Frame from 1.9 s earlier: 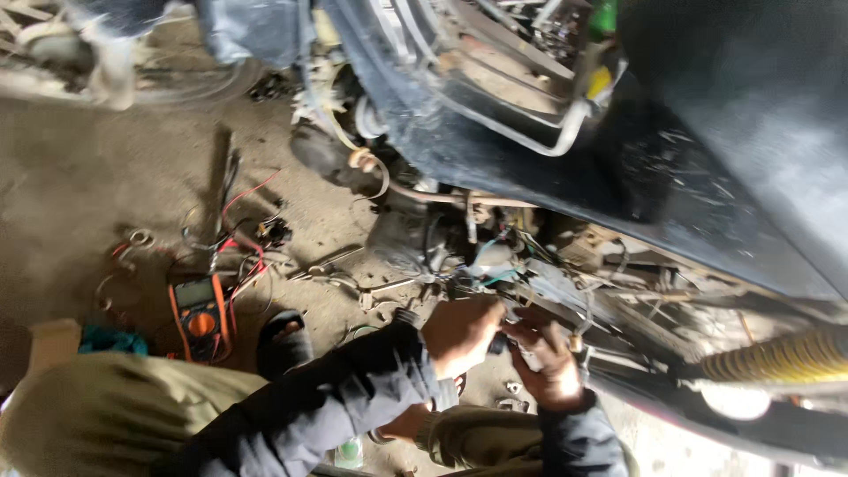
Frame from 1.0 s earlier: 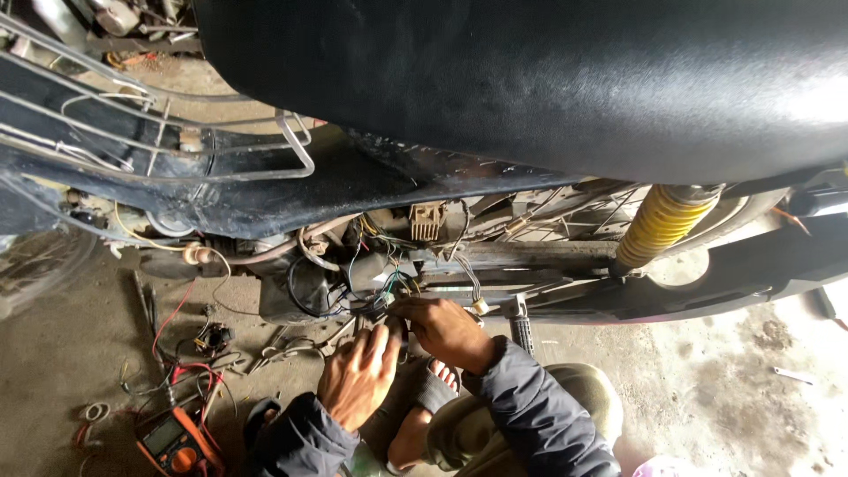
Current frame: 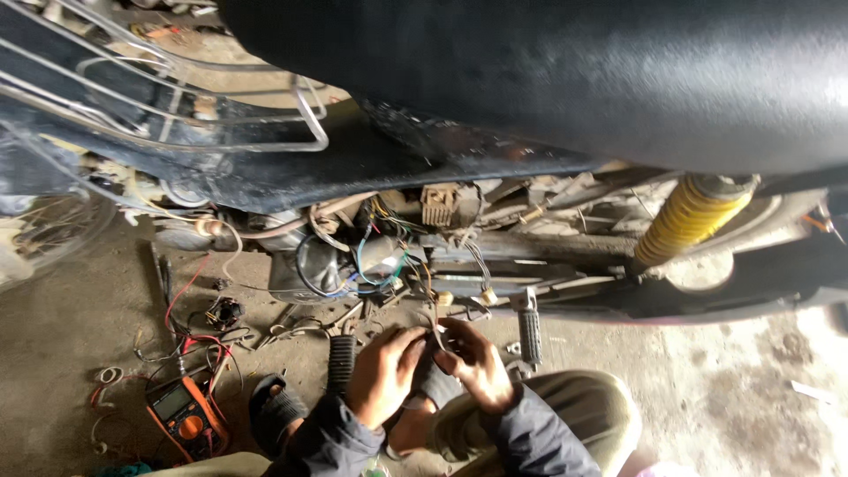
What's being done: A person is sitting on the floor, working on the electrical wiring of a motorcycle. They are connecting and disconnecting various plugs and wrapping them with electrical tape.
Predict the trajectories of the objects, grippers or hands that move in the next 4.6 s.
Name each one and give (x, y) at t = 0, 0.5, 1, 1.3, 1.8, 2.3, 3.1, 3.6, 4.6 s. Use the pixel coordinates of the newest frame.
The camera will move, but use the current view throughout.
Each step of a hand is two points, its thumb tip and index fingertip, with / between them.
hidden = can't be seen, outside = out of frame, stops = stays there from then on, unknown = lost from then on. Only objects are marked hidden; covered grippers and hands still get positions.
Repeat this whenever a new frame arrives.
black electrical tape roll: (439, 344) (441, 339) (456, 358) (474, 421) hidden hidden hidden hidden (452, 361)
small black ignition module: hidden hidden hidden hidden hidden hidden (387, 297) (400, 317) (424, 285)
motorcycle wire bundle with plugs: (421, 291) (411, 282) (405, 280) (407, 280) (422, 281) (420, 281) (415, 273) (415, 277) (387, 262)
left hand: (419, 348)/(424, 333) (416, 344)/(417, 333) (422, 310)/(422, 332) (419, 312)/(423, 321) (439, 313)/(449, 315) (435, 306)/(452, 314) (436, 325)/(440, 315) (439, 369)/(427, 348) (356, 292)/(358, 271)
right hand: (439, 360)/(437, 329) (425, 358)/(426, 334) (439, 371)/(433, 355) (434, 395)/(436, 395) (458, 365)/(463, 358) (455, 368)/(466, 348) (402, 311)/(401, 288) (402, 328)/(413, 310) (408, 279)/(409, 258)

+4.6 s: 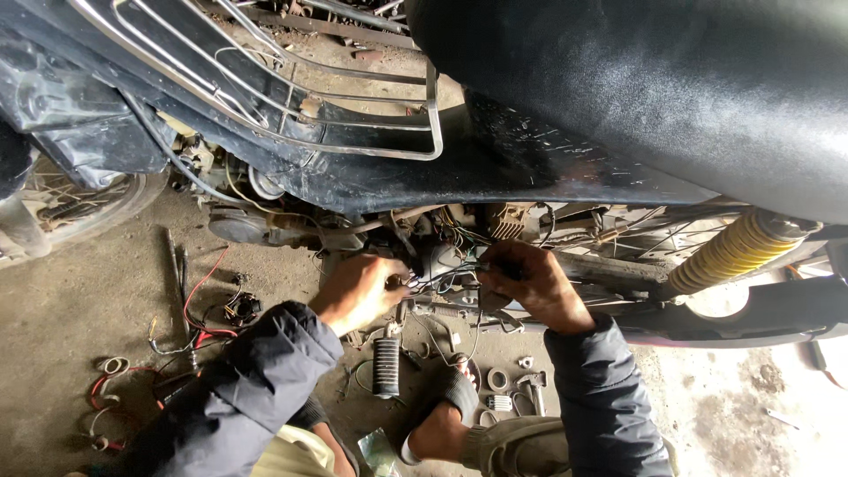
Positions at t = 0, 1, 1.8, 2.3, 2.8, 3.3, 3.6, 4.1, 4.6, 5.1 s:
small black ignition module: (493, 297) (481, 296) (482, 295) (475, 306) (472, 316) (474, 321) (469, 325) (461, 334) (464, 335) (439, 313)
left hand: (408, 298)/(408, 277) (402, 280)/(408, 260) (416, 254)/(414, 247) (421, 252)/(422, 254) (420, 272)/(420, 264) (419, 276)/(418, 275) (420, 280)/(417, 280) (420, 288)/(411, 285) (408, 296)/(407, 288) (405, 300)/(404, 298)
right hand: (478, 290)/(478, 270) (478, 287)/(479, 267) (484, 294)/(492, 261) (490, 289)/(489, 271) (489, 302)/(480, 277) (490, 313)/(485, 292) (488, 318)/(485, 300) (474, 326)/(477, 310) (473, 329)/(470, 308) (454, 324)/(461, 305)

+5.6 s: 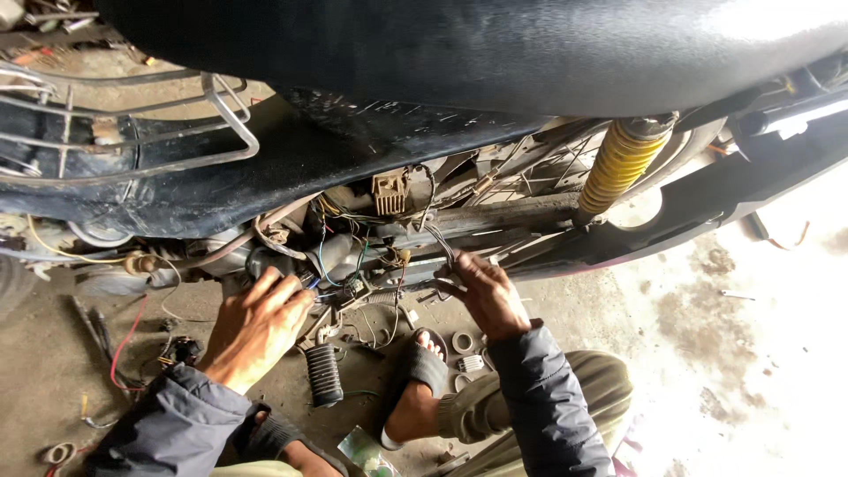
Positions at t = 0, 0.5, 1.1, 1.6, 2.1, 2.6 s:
motorcycle wire bundle with plugs: (384, 265) (403, 272) (413, 265) (409, 265) (412, 266) (398, 282)
left hand: (302, 318)/(307, 305) (402, 296)/(396, 280) (422, 278)/(420, 275) (409, 272)/(411, 278) (409, 274)/(402, 263) (429, 324)/(421, 316)
right hand: (460, 263)/(446, 264) (406, 287)/(412, 281) (422, 278)/(422, 272) (435, 266)/(431, 265) (438, 274)/(430, 285) (436, 282)/(429, 276)

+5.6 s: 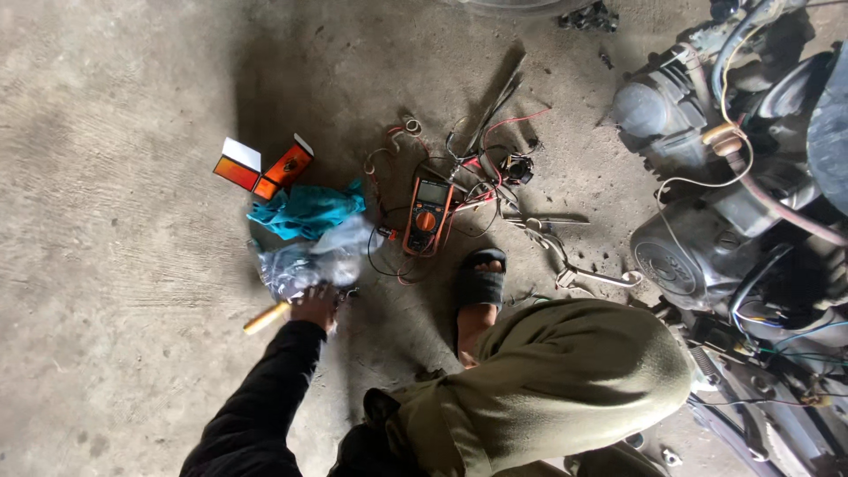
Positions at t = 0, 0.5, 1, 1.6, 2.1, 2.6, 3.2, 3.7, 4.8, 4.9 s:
red-handled wire stripper pliers: hidden (342, 286) (380, 282) (530, 341) (817, 454) (757, 393) (818, 418) (809, 404) (694, 365) (690, 358)
clear plastic bag: (307, 265) (306, 262) (325, 253) hidden hidden hidden hidden hidden hidden hidden
left hand: (340, 310)/(337, 290) (356, 302)/(365, 270) (376, 272)/(390, 268) (547, 272)/(567, 271) (757, 472)/(780, 450) (711, 396)/(689, 379) (770, 409)/(742, 392) (776, 400)/(739, 375) (663, 355)/(682, 372) (651, 385)/(666, 369)

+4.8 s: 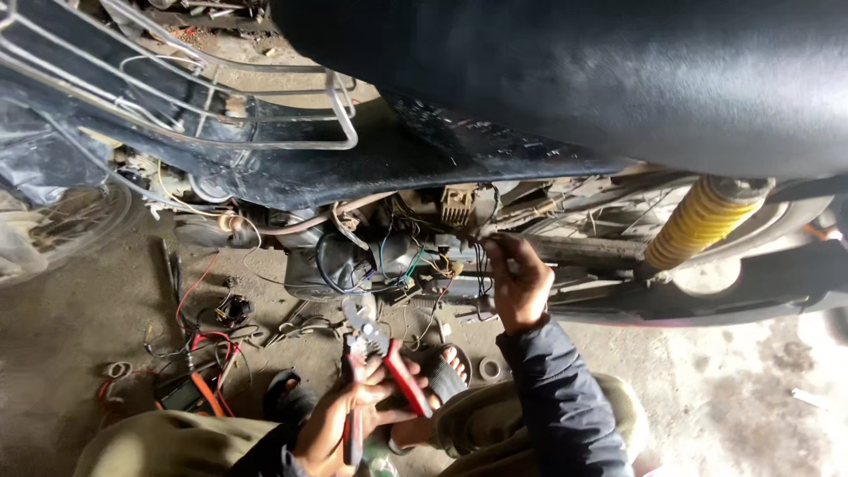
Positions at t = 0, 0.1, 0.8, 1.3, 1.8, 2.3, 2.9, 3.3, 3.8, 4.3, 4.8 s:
red-handled wire stripper pliers: (370, 352) (365, 351) (400, 449) (359, 409) (377, 419) (377, 419) (377, 419) (377, 419) (377, 419) hidden hidden
motorcycle wire bundle with plugs: (457, 260) (460, 260) (451, 260) (454, 263) (441, 260) (434, 245) (430, 249) (426, 255) (400, 257) (407, 267) (411, 269)
left hand: (357, 364)/(399, 347) (373, 388)/(390, 357) (409, 476)/(411, 421) (409, 429)/(388, 396) (414, 253)/(419, 234) (413, 257)/(422, 237) (419, 256)/(423, 242) (391, 288)/(417, 259) (373, 278)/(383, 267) (394, 436)/(384, 430) (392, 448)/(373, 391)
right hand: (489, 254)/(490, 248) (495, 253)/(497, 251) (480, 260)/(482, 251) (483, 268)/(485, 268) (436, 301)/(439, 295) (443, 236)/(435, 246) (443, 237)/(431, 253) (444, 243)/(434, 256) (419, 262)/(423, 246) (415, 278)/(416, 278) (422, 275)/(418, 278)

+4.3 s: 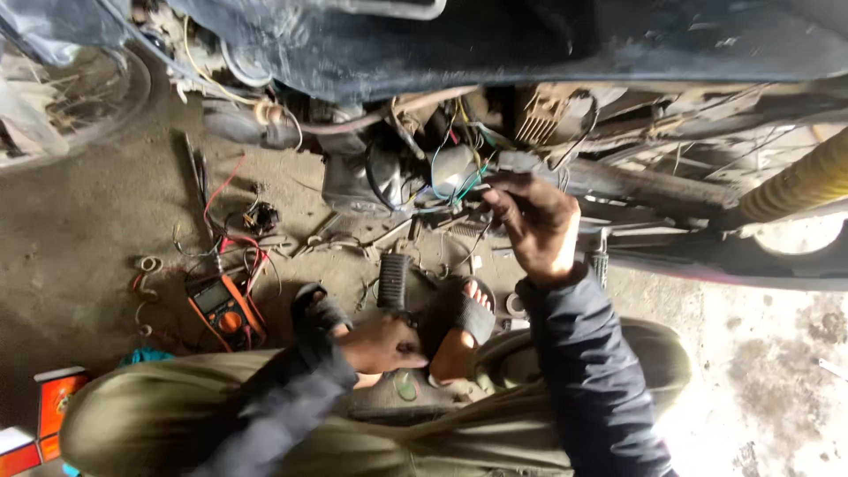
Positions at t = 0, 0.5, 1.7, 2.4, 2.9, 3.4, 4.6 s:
red-handled wire stripper pliers: hidden hidden (464, 207) (462, 197) (439, 225) (411, 222) (473, 197)
motorcycle wire bundle with plugs: (472, 186) (478, 187) (482, 174) (486, 178) (493, 172) (480, 183) (487, 182)
left hand: (425, 358)/(414, 351) (413, 367)/(398, 313) (470, 249)/(435, 172) (468, 240)/(432, 168) (443, 261)/(418, 209) (417, 260)/(415, 248) (478, 243)/(440, 164)
right hand: (479, 199)/(480, 199) (491, 195)/(484, 199) (480, 220)/(477, 217) (481, 218)/(476, 208) (496, 206)/(488, 207) (487, 211)/(481, 204) (483, 216)/(478, 204)

